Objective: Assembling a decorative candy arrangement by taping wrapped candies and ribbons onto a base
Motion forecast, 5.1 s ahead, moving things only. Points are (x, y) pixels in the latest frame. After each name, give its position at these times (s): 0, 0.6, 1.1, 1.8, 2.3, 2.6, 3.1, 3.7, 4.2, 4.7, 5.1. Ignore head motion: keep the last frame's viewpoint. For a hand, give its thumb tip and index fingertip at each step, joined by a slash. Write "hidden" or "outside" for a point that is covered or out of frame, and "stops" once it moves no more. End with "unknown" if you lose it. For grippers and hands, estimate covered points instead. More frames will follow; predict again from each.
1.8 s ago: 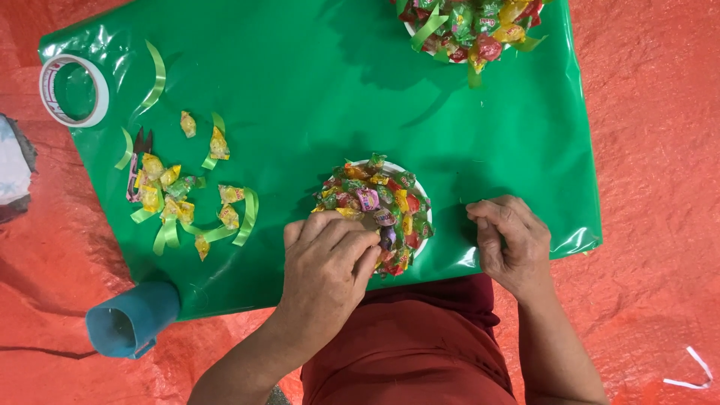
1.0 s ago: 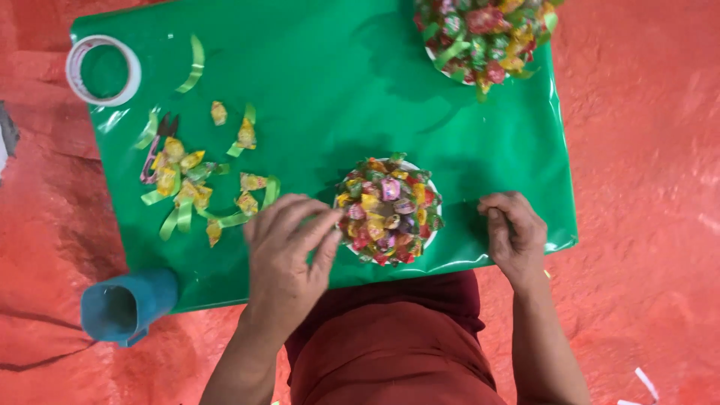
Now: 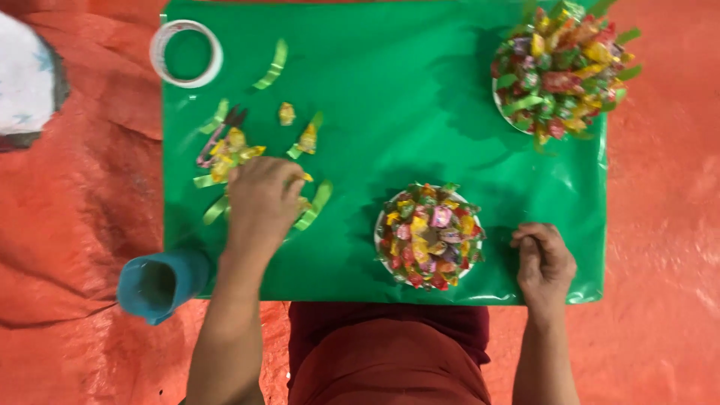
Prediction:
yellow wrapped candy: (305, 177) (435, 227) (434, 227) (425, 227) (425, 227) (425, 227) (425, 227) (425, 227) hidden hidden hidden
yellow wrapped candy: (298, 200) (298, 200) (298, 200) (298, 200) (298, 200) (291, 204) (287, 210) (415, 240) (423, 240) (430, 245) (428, 245)
left hand: (306, 184)/(303, 176) (437, 235)/(438, 225) (433, 229)/(430, 230) (413, 219)/(419, 209) (247, 219)/(242, 205) (293, 207)/(294, 199) (291, 215)/(290, 206) (414, 246)/(415, 234) (427, 239)/(424, 239) (424, 244)/(427, 240) (418, 248)/(424, 242)
right hand: (528, 235)/(518, 229) (521, 237)/(512, 231) (522, 236)/(513, 230) (524, 233)/(514, 228) (528, 231)/(521, 221) (524, 227)/(517, 218) (539, 243)/(530, 237) (444, 263)/(434, 253) (446, 265)/(433, 256) stops

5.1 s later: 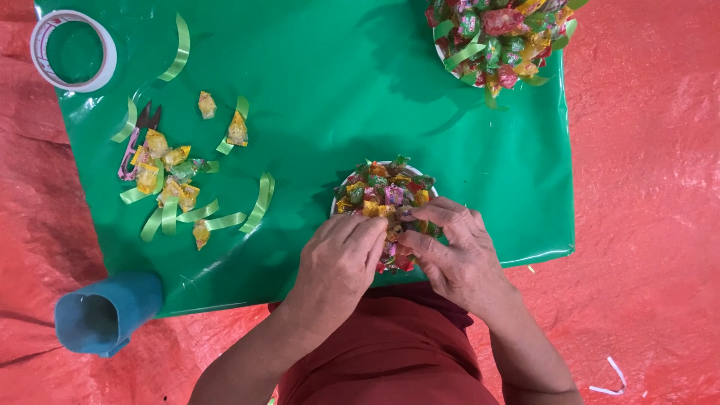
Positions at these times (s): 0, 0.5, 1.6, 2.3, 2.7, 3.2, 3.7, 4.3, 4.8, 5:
yellow wrapped candy: (236, 130) (236, 130) (236, 130) (236, 130) (236, 130) (236, 130) (236, 130) (236, 130) (246, 151) (259, 179)
small yellow wrapped candy: (207, 105) (207, 105) (207, 105) (207, 105) (207, 105) (207, 105) (207, 105) (226, 126) (211, 144) (201, 150)
left hand: (384, 229)/(389, 222) (380, 236)/(388, 227) (385, 275)/(332, 200) (399, 229)/(407, 180) (359, 260)/(358, 176) (307, 270)/(298, 202) (310, 222)/(299, 204) (237, 143)/(230, 123) (255, 159)/(244, 154) (235, 162)/(230, 155)
right hand: (412, 243)/(401, 237) (412, 246)/(401, 237) (490, 227)/(477, 183) (405, 245)/(386, 183) (482, 230)/(442, 180) (531, 222)/(521, 191) (512, 220)/(512, 201) (497, 230)/(499, 211) (489, 231)/(488, 213) (491, 229)/(490, 211)

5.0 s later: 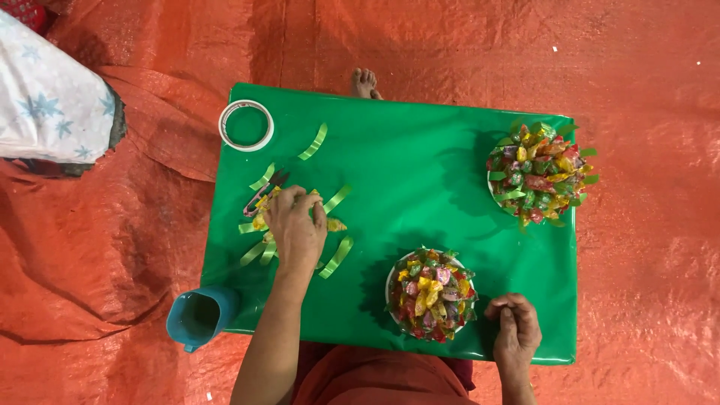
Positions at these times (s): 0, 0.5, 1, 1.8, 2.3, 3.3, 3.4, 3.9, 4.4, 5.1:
small candy arrangement on white base: (431, 294) (431, 294) (431, 294) (431, 294) (431, 294) (431, 294) (431, 294) (431, 294) (433, 284) (430, 272)
yellow wrapped candy: (334, 225) (335, 220) (436, 353) (433, 288) (427, 286) (430, 286) (429, 284) (438, 278) stops
small yellow wrapped candy: (315, 196) (302, 187) stops
left hand: (319, 207)/(319, 201) (330, 231)/(327, 215) (430, 359)/(437, 336) (415, 294)/(423, 286) (400, 291)/(407, 277) (372, 295)/(365, 258) (372, 294)/(364, 257) (369, 291)/(362, 255) (371, 299)/(367, 266) (267, 268)/(260, 251)
right hand: (506, 311)/(509, 295) (509, 311)/(507, 300) (448, 379)/(448, 365) (441, 298)/(436, 296) (436, 296)/(430, 296) (439, 298)/(435, 292) (439, 296)/(434, 290) (479, 305)/(477, 283) (501, 308)/(513, 274) (524, 293)/(538, 271)

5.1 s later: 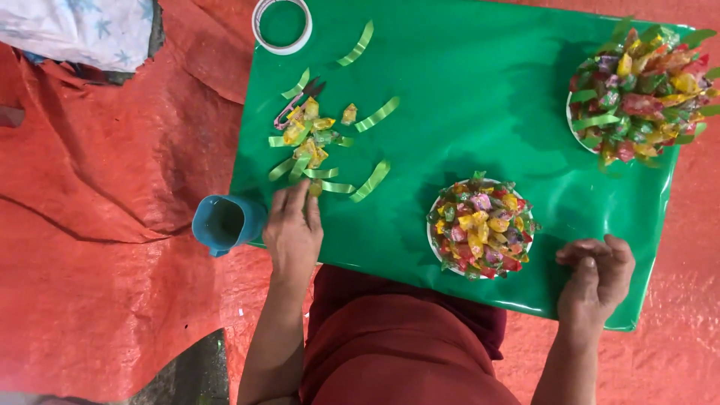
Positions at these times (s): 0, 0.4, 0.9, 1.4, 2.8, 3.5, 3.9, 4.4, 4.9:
green ribbon strip: (378, 115) (378, 115) (378, 115) (378, 115) hidden hidden (581, 206) (560, 202) (546, 201)
left hand: (312, 201)/(307, 182) (322, 224)/(316, 206) (327, 242)/(336, 242) (357, 291)/(356, 257) (687, 277)/outside (708, 272)/(717, 277) (590, 194)/(586, 166) (574, 201)/(570, 178) (569, 195)/(570, 171)
right hand: (587, 259)/(610, 236) (598, 279)/(615, 266) (525, 322)/(514, 312) (522, 329)/(513, 318) (607, 281)/(625, 283) (634, 300)/(639, 290) (593, 213)/(604, 231) (569, 210)/(576, 223) (545, 210)/(557, 226)

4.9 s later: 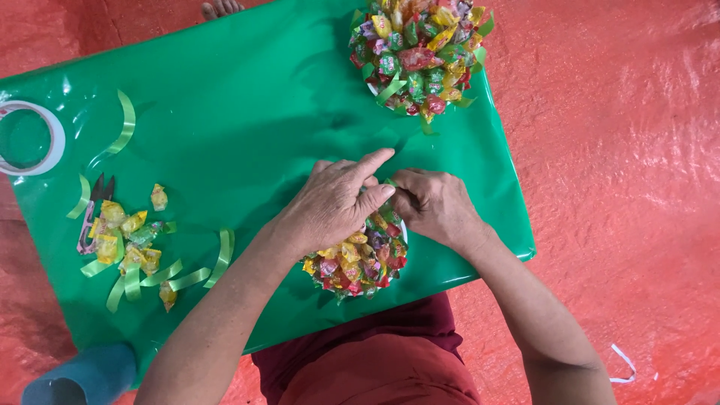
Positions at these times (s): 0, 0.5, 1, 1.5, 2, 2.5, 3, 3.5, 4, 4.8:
green ribbon strip: (389, 186) (392, 188) (384, 194) (390, 190) (378, 200) stops
green ribbon strip: (223, 258) (223, 258) (223, 258) (223, 258) (223, 258) (228, 241) (293, 332) (328, 328) (317, 360) (422, 253)
green ribbon strip: hidden hidden hidden hidden hidden hidden (291, 339) (233, 260) (223, 270) (223, 270)
left hand: (386, 185)/(389, 150) (363, 184)/(369, 137) (240, 264)/(238, 199) (280, 272)/(274, 217) (214, 276)/(199, 227) (238, 262)/(218, 253) (282, 334)/(269, 341) (233, 280)/(222, 276) (310, 377)/(302, 329) (343, 352)/(337, 316)
right hand: (394, 194)/(411, 204) (395, 199)/(406, 210) (401, 212)/(384, 177) (406, 191)/(394, 180) (412, 200)/(401, 169) (479, 252)/(467, 229) (321, 360)/(297, 321) (350, 327)/(335, 318) (349, 361)/(329, 356) (443, 259)/(442, 266)

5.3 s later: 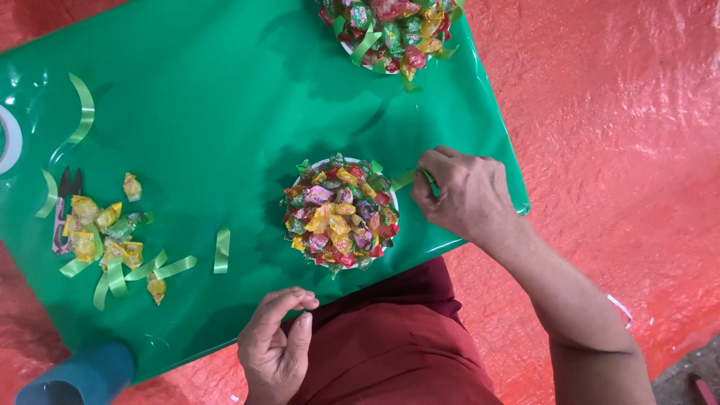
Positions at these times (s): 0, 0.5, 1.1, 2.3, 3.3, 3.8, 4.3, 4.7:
small candy arrangement on white base: (341, 213) (341, 213) (341, 213) (341, 213) (343, 211) (309, 230) stops
green ribbon strip: (411, 178) (413, 183) (410, 185) (407, 179) (371, 165) stops
left hand: (312, 318)/(303, 295) (308, 316)/(299, 293) (304, 313)/(299, 293) (301, 311)/(294, 290) (267, 169)/(271, 152) (210, 280)/(195, 273) (222, 287)/(212, 293) (225, 265)/(216, 266)
right hand: (429, 176)/(434, 182) (423, 190)/(417, 191) (427, 189)/(421, 184) (413, 190)/(408, 189) (442, 233)/(435, 183) (455, 199)/(445, 151) (403, 307)/(384, 294) (379, 327)/(351, 319)

